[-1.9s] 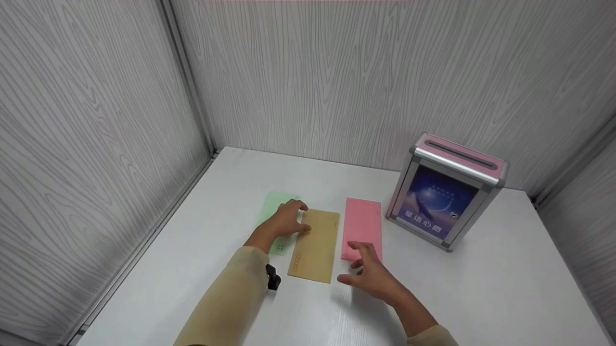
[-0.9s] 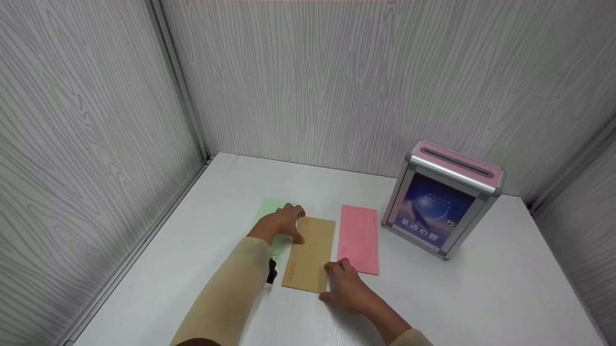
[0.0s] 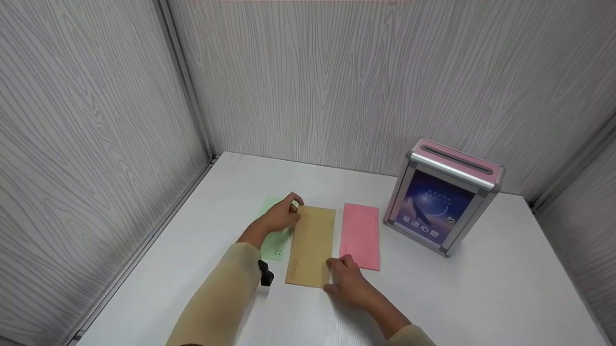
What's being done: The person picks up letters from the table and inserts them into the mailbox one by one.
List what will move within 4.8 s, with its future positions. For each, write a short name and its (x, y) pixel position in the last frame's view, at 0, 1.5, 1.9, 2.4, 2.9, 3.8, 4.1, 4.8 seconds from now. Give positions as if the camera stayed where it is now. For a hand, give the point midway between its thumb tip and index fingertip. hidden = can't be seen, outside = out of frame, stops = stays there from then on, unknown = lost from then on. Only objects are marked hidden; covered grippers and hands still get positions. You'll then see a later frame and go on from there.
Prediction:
brown envelope: (311, 246) (319, 239) (324, 239) (338, 239) (352, 241) (374, 237) (378, 235) (394, 212)
left hand: (298, 205) (301, 195) (306, 197) (321, 199) (332, 201) (349, 199) (353, 200) (369, 183)
right hand: (322, 269) (325, 274) (330, 272) (346, 262) (377, 228) (397, 218) (401, 216) (421, 201)

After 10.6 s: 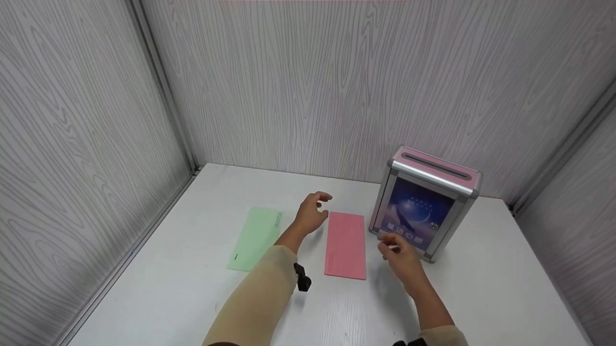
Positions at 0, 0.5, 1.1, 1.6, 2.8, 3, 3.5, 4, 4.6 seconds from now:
left hand: (325, 199) (325, 213) (326, 215) (325, 217) (325, 221) (326, 220) (326, 213) (323, 202) (319, 196)
right hand: (375, 237) (359, 257) (357, 259) (356, 260) (356, 261) (356, 261) (356, 260) (357, 259) (358, 267)

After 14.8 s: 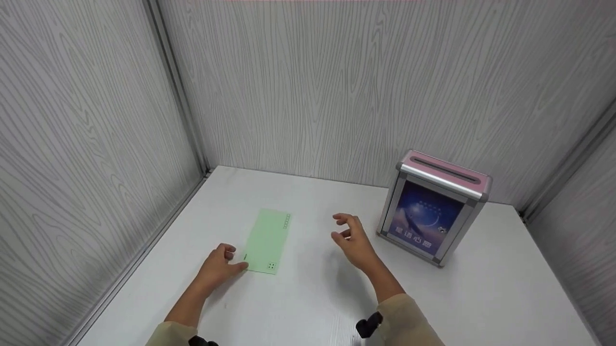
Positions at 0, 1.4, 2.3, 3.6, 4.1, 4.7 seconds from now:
green envelope: (267, 241) (267, 241) (269, 246) (280, 246) (299, 247) (317, 245)
left hand: (238, 253) (243, 258) (244, 260) (243, 257) (262, 270) (283, 272)
right hand: (329, 220) (293, 223) (287, 223) (304, 219) (320, 219) (339, 212)

